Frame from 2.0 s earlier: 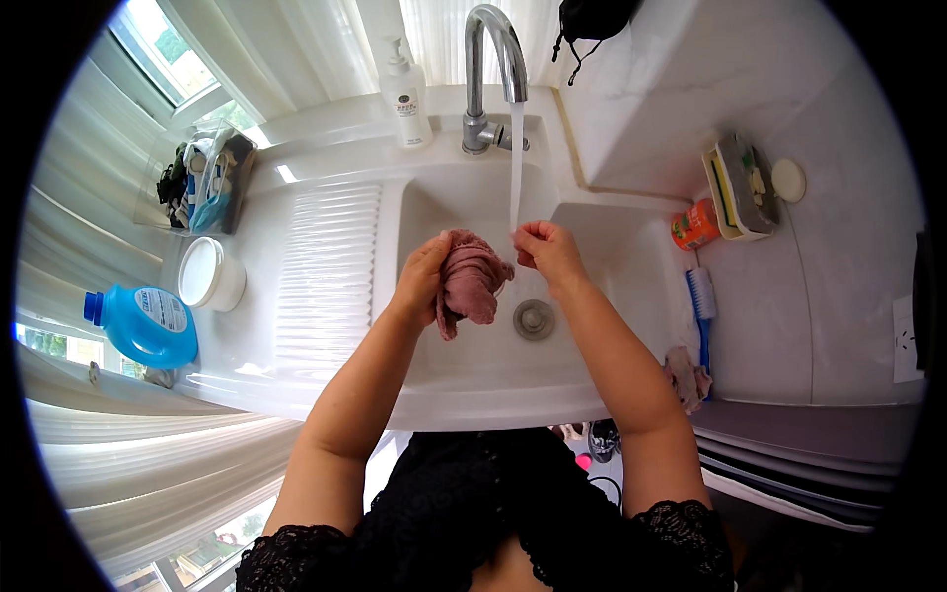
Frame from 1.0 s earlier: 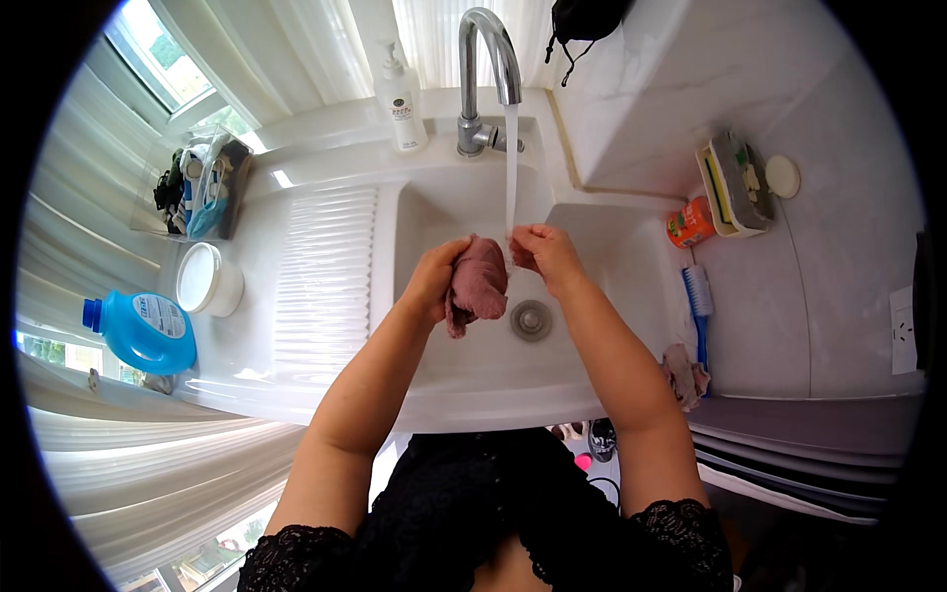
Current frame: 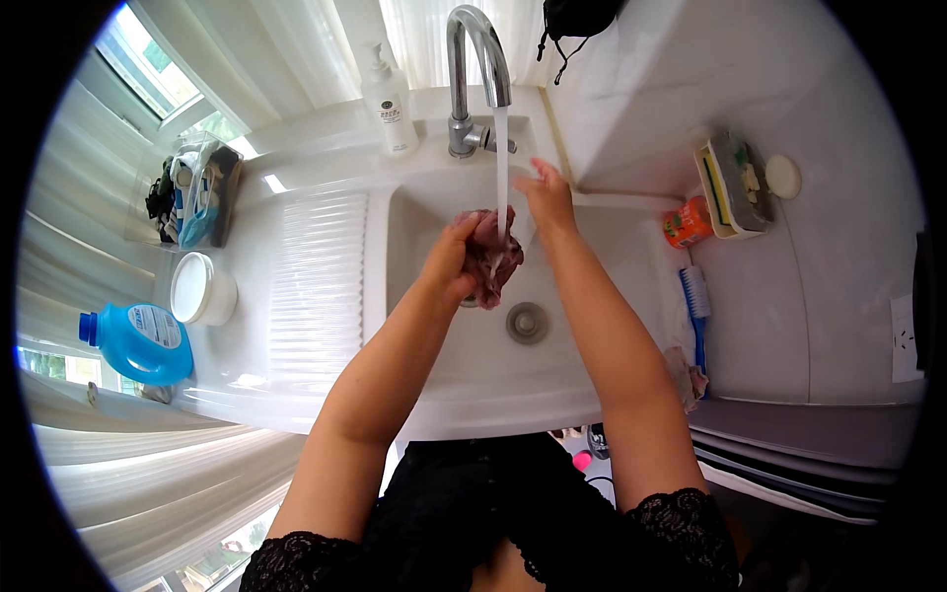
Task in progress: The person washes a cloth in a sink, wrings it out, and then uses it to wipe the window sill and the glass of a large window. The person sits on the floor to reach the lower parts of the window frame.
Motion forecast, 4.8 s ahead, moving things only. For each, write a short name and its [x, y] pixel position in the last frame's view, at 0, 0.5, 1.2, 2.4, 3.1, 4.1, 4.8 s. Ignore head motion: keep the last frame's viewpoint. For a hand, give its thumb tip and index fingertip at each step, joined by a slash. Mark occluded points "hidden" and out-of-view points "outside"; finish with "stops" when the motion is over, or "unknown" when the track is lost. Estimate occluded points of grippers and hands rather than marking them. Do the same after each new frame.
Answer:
pink cloth: [493, 258] [461, 269] [486, 288] [464, 270] [473, 314] [438, 330] outside
left hand: [474, 211]/[490, 219] [431, 230]/[440, 233] [465, 255]/[482, 259] [483, 319]/[481, 303] [510, 336]/[490, 326] [433, 367]/[414, 338] outside
right hand: [511, 185]/[517, 167] [437, 200]/[448, 184] [497, 254]/[487, 257] [444, 267]/[433, 247] [436, 276]/[425, 273] [459, 314]/[427, 280] outside

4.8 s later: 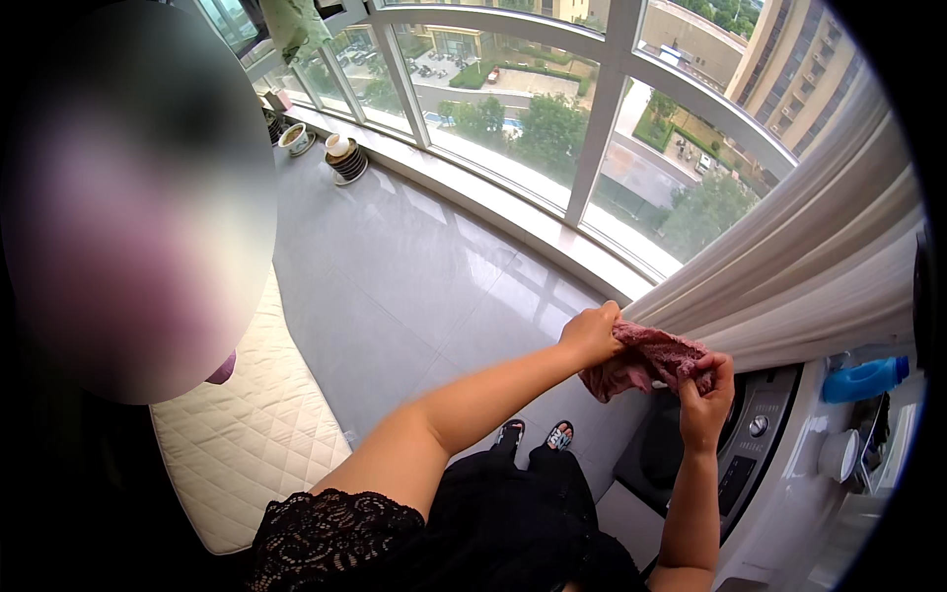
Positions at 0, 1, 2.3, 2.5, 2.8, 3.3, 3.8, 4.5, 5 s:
pink cloth: [647, 360] [465, 228] [592, 251] [604, 253] [629, 278] [606, 276] [644, 300] [708, 340] [699, 333]
left hand: [628, 339]/[613, 322] [488, 248]/[479, 227] [594, 230]/[603, 240] [595, 238]/[599, 246] [605, 257]/[605, 257] [592, 269]/[598, 264] [583, 276]/[593, 267] stops
right hand: [685, 374]/[701, 361] [487, 206]/[478, 214] [590, 244]/[581, 248] [617, 252]/[611, 257] [654, 273]/[654, 282] [601, 286]/[615, 277] [638, 303]/[652, 300] [713, 335]/[720, 335] [706, 330]/[714, 330]

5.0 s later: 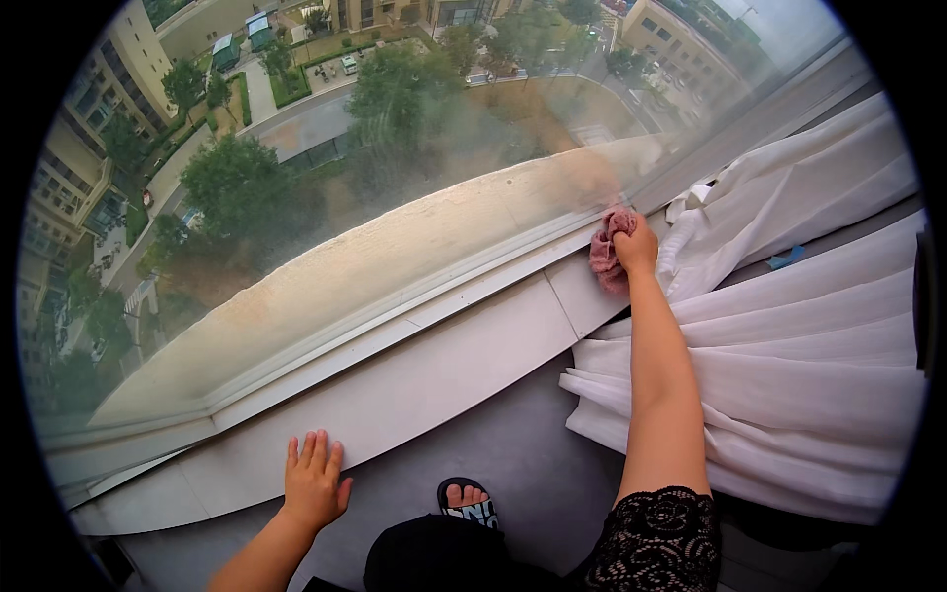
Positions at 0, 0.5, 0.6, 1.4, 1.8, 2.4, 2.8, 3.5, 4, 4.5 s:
pink cloth: [611, 249] [520, 271] [469, 306] [323, 452] [195, 480] [151, 488] [145, 486] [92, 469] hidden hidden
left hand: [346, 484]/[336, 447] [360, 481]/[342, 441] [361, 480]/[344, 438] [240, 518]/[213, 503] [210, 517]/[200, 508] [166, 499]/[150, 489] [163, 488]/[150, 477] [90, 480]/[86, 468] unknown
right hand: [622, 235]/[626, 216] [511, 291]/[524, 268] [451, 324]/[463, 298] [358, 461]/[316, 457] [224, 508]/[188, 487] [266, 490]/[239, 495] [209, 503]/[194, 504] [91, 514]/[85, 518] unknown

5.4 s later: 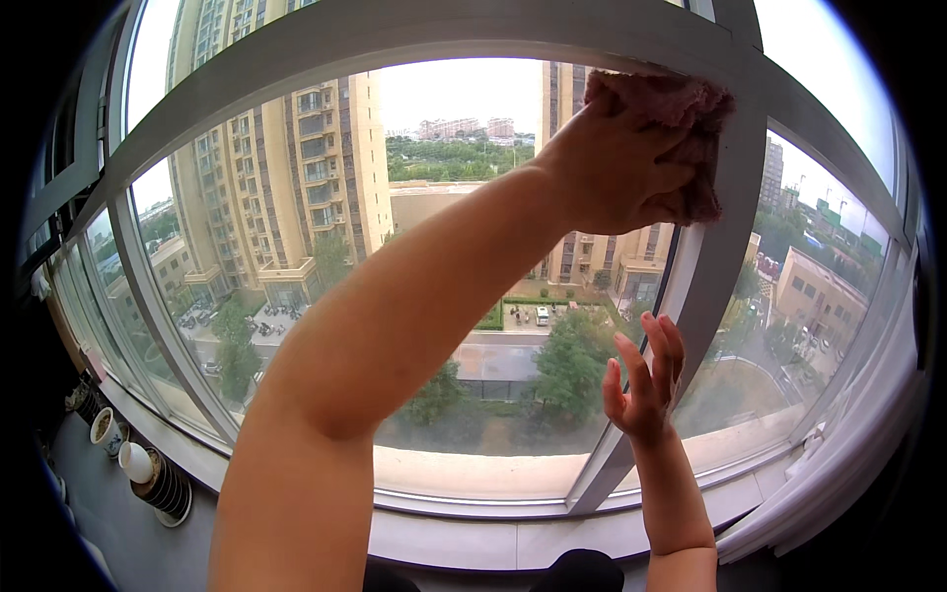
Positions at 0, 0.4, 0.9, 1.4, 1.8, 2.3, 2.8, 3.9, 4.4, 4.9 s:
pink cloth: [669, 133] [264, 140] [593, 442] [656, 314] [565, 486] [399, 306] [372, 399] [324, 458] [313, 472] [171, 206]
left hand: [665, 207]/[685, 172] [332, 133]/[288, 109] [565, 466]/[589, 452] [625, 309]/[630, 271] [564, 497]/[577, 478] [430, 316]/[417, 268] [410, 422]/[395, 378] [227, 232]/[189, 195] [324, 460]/[299, 454] [166, 196]/[181, 196]
right hand: [622, 362]/[622, 340] [620, 371]/[623, 346] [677, 404]/[694, 354] [680, 416]/[692, 367] [631, 428]/[654, 382] [639, 408]/[659, 377] [602, 386]/[632, 359] [608, 381]/[626, 352] [607, 383]/[625, 351] [596, 397]/[622, 359]

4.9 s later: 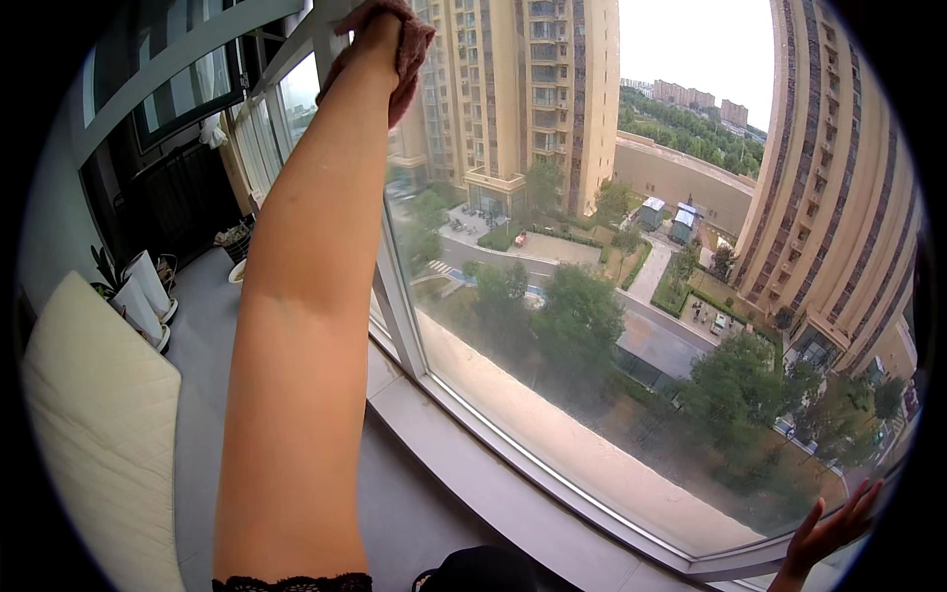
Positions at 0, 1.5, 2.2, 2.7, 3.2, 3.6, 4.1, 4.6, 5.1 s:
pink cloth: [394, 52] [335, 79] [350, 138] [344, 87] [375, 286] [405, 373] [422, 409] [444, 418] [391, 390]
left hand: [389, 38]/[410, 45] [351, 45]/[318, 46] [360, 113]/[333, 108] [337, 43]/[335, 52] [370, 261]/[368, 258] [417, 363]/[387, 345] [424, 412]/[422, 397] [456, 436]/[461, 418] [392, 404]/[391, 380]

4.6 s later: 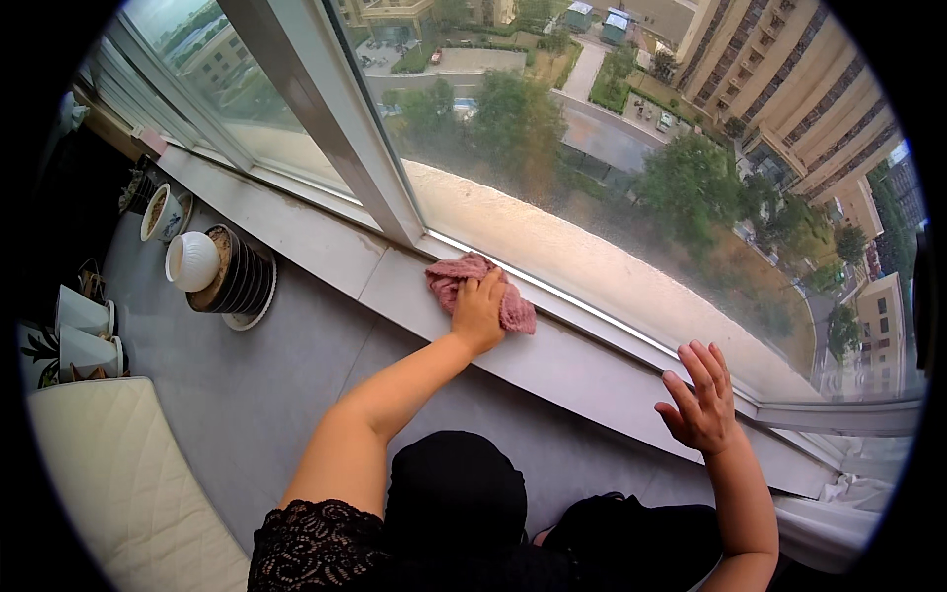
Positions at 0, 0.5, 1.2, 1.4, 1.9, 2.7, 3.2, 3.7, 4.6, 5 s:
pink cloth: [479, 292] [388, 273] [414, 309] [318, 266] [566, 382] [629, 375] [765, 455] [708, 431] [767, 437] [668, 365]
left hand: [502, 311]/[504, 286] [397, 290]/[384, 259] [409, 329]/[400, 297] [345, 279]/[315, 260] [530, 401]/[558, 391] [577, 400]/[601, 391] [507, 353]/[526, 339] [522, 368]/[541, 327] [529, 380]/[561, 342] [457, 375]/[475, 346]
right hand: [656, 405]/[662, 375] [597, 422]/[589, 395] [580, 425]/[576, 398] [587, 424]/[585, 396] [584, 424]/[581, 399] [595, 426]/[595, 389] [743, 445]/[752, 442] [697, 450]/[708, 438] [762, 440]/[767, 442] [631, 367]/[659, 355]

